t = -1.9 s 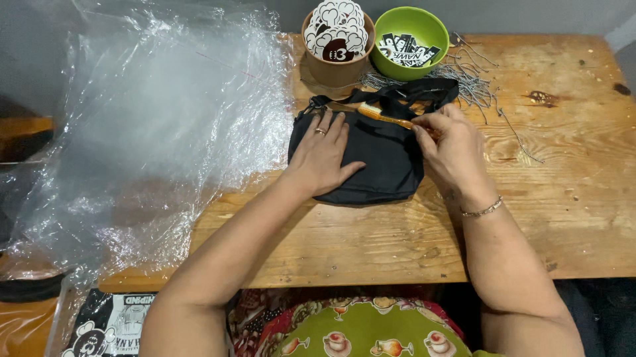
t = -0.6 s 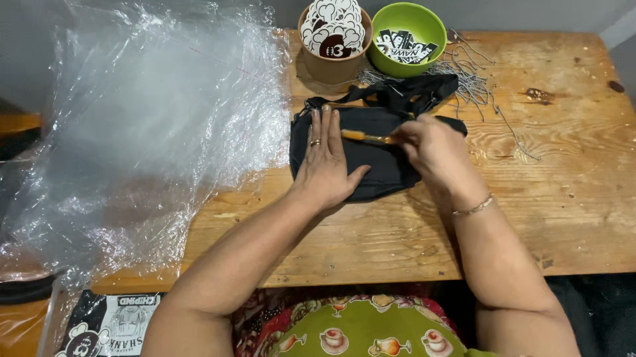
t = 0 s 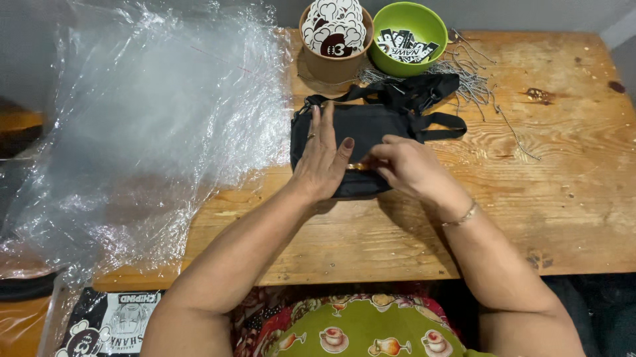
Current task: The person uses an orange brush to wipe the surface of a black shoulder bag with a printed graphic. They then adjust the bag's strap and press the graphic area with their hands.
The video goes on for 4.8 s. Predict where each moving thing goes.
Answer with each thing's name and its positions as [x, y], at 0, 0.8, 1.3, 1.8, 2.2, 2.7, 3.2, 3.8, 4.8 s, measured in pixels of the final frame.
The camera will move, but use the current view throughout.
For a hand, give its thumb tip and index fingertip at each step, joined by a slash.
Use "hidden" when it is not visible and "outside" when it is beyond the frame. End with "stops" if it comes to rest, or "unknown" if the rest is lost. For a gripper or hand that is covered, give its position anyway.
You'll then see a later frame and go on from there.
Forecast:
orange toothbrush: [362, 167] [432, 129] [423, 156] [422, 142] [409, 156] [400, 132] [372, 118] [361, 119] [426, 122]
left hand: [353, 139]/[330, 103] [372, 159]/[356, 127] [377, 174]/[356, 126] [373, 171]/[354, 125] [374, 175]/[348, 120] [381, 175]/[350, 112] [386, 193]/[357, 113] [387, 199]/[358, 111] [379, 156]/[336, 105]
right hand: [374, 168]/[369, 168] [451, 134]/[447, 128] [446, 156]/[438, 154] [436, 144]/[433, 145] [426, 156]/[425, 154] [415, 134]/[415, 129] [385, 124]/[382, 119] [369, 122]/[369, 116] [444, 123]/[447, 125]

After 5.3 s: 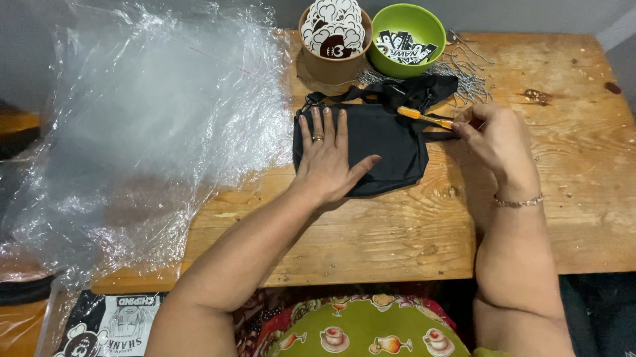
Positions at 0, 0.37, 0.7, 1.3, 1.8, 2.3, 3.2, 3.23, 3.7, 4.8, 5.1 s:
orange toothbrush: [437, 121] [420, 120] [410, 167] [363, 172] [409, 142] [402, 142] [403, 145] [406, 141] [421, 148] [395, 135] [435, 116]
left hand: [381, 158]/[342, 111] [380, 157]/[344, 113] [379, 156]/[347, 119] [370, 145]/[348, 122] [378, 154]/[350, 125] [382, 161]/[350, 125] [386, 170]/[351, 127] [386, 171]/[351, 127] [386, 176]/[351, 124] [387, 178]/[348, 116] [385, 174]/[346, 119]
right hand: [457, 128]/[459, 125] [435, 131]/[437, 129] [428, 165]/[428, 164] [366, 173]/[366, 168] [429, 145]/[429, 142] [420, 148]/[423, 144] [419, 145]/[421, 145] [427, 141]/[429, 139] [447, 151]/[443, 155] [412, 142]/[413, 138] [453, 124]/[457, 127]

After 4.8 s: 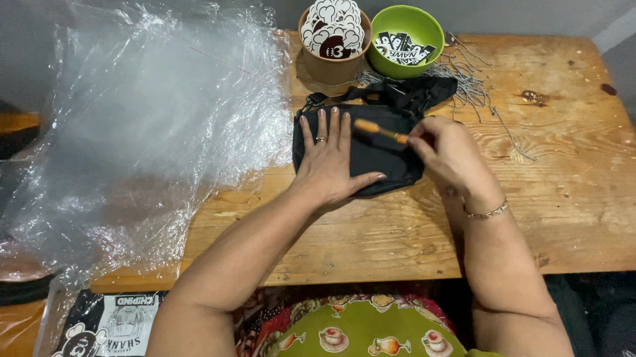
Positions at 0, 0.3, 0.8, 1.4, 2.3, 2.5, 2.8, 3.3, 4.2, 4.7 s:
black shoulder bag with printed graphic: [359, 151] [359, 151] [365, 151] [381, 152] [500, 136] [452, 133] [424, 140] [355, 168] [359, 186] [364, 195]
orange toothbrush: [394, 135] [433, 116] [408, 124] [441, 97] [605, 152] [572, 110] [529, 87] [438, 111] [409, 111] [430, 139]
left hand: [386, 178]/[347, 116] [384, 174]/[345, 119] [344, 143]/[306, 105] [341, 122]/[328, 107] [361, 133]/[362, 133] [360, 133]/[360, 124] [342, 123]/[310, 87] [312, 123]/[311, 98] [334, 129]/[322, 85] [329, 146]/[327, 101]
right hand: [410, 142]/[412, 138] [451, 124]/[455, 127] [415, 145]/[425, 142] [423, 129]/[453, 110] [549, 158]/[554, 157] [524, 130]/[551, 160] [482, 135]/[508, 151] [452, 126]/[458, 138] [391, 135]/[393, 119] [387, 136]/[387, 126]

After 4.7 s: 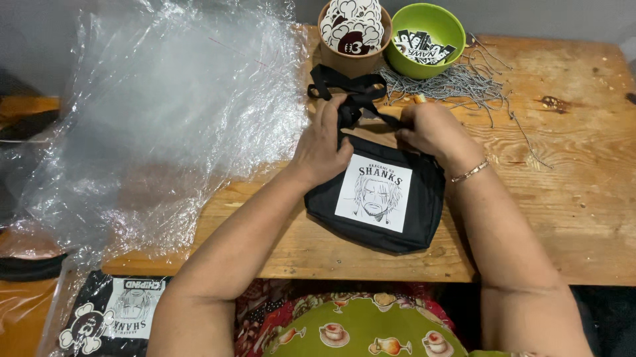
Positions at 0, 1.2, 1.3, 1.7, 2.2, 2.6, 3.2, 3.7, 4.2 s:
black shoulder bag with printed graphic: [376, 193] [375, 192] [375, 191] [375, 191] [369, 172] [365, 166] stops
left hand: [342, 142]/[344, 97] [399, 196]/[397, 159] [398, 196]/[398, 159] [401, 194]/[398, 156] [375, 178]/[362, 125] [367, 162]/[359, 118] [370, 168]/[354, 121] [369, 167]/[358, 121] [372, 167]/[356, 127]
right hand: [401, 135]/[402, 125] [435, 96]/[434, 91] [473, 78]/[467, 76] [399, 119]/[395, 99] [365, 145]/[372, 114] [360, 156]/[361, 127] [357, 164]/[369, 137] [358, 159]/[371, 133] [368, 158]/[371, 131]

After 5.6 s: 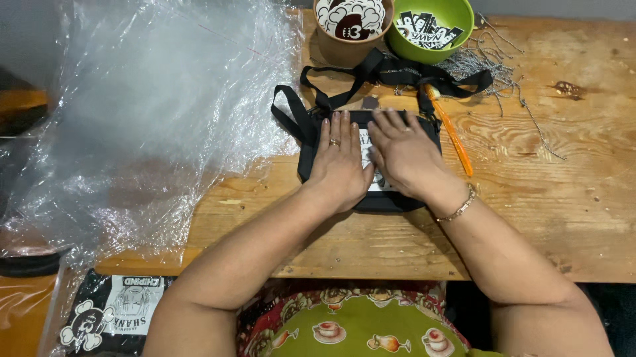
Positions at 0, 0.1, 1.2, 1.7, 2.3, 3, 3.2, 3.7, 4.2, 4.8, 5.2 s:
black shoulder bag with printed graphic: [369, 162] [369, 162] [387, 167] [388, 166] [384, 174] [380, 185] [378, 188] [387, 197] [388, 190] [389, 202] [389, 207]
left hand: [373, 165]/[355, 126] [375, 164]/[354, 126] [365, 132]/[350, 119] [355, 122]/[331, 109] [344, 104]/[316, 119] [356, 116]/[350, 126] [353, 136]/[349, 129] [370, 128]/[349, 70] [356, 130]/[354, 96] [356, 141]/[367, 100] [361, 139]/[354, 108]
right hand: [370, 150]/[367, 127] [392, 133]/[394, 111] [404, 119]/[405, 116] [390, 116]/[408, 115] [383, 123]/[399, 119] [371, 136]/[388, 131] [370, 136]/[377, 97] [399, 109]/[402, 116] [458, 75]/[464, 87] [385, 148]/[364, 97] [384, 149]/[374, 103]

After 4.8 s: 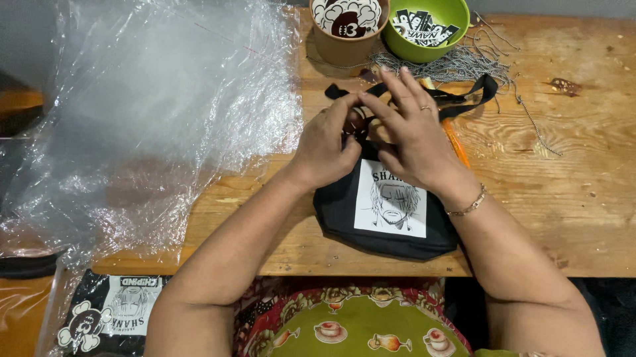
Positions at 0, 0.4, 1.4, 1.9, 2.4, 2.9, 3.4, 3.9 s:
left hand: [353, 139]/[364, 98] [358, 137]/[351, 106] [320, 110]/[315, 85] [346, 120]/[325, 67] [347, 109]/[338, 107] [338, 101]/[325, 97] [352, 126]/[319, 67] [380, 141]/[391, 130]
right hand: [381, 145]/[361, 95] [381, 147]/[371, 101] [404, 124]/[410, 90] [405, 107]/[399, 108] [388, 135]/[408, 78] [412, 114]/[416, 110] [481, 74]/[483, 84] [426, 120]/[426, 130]

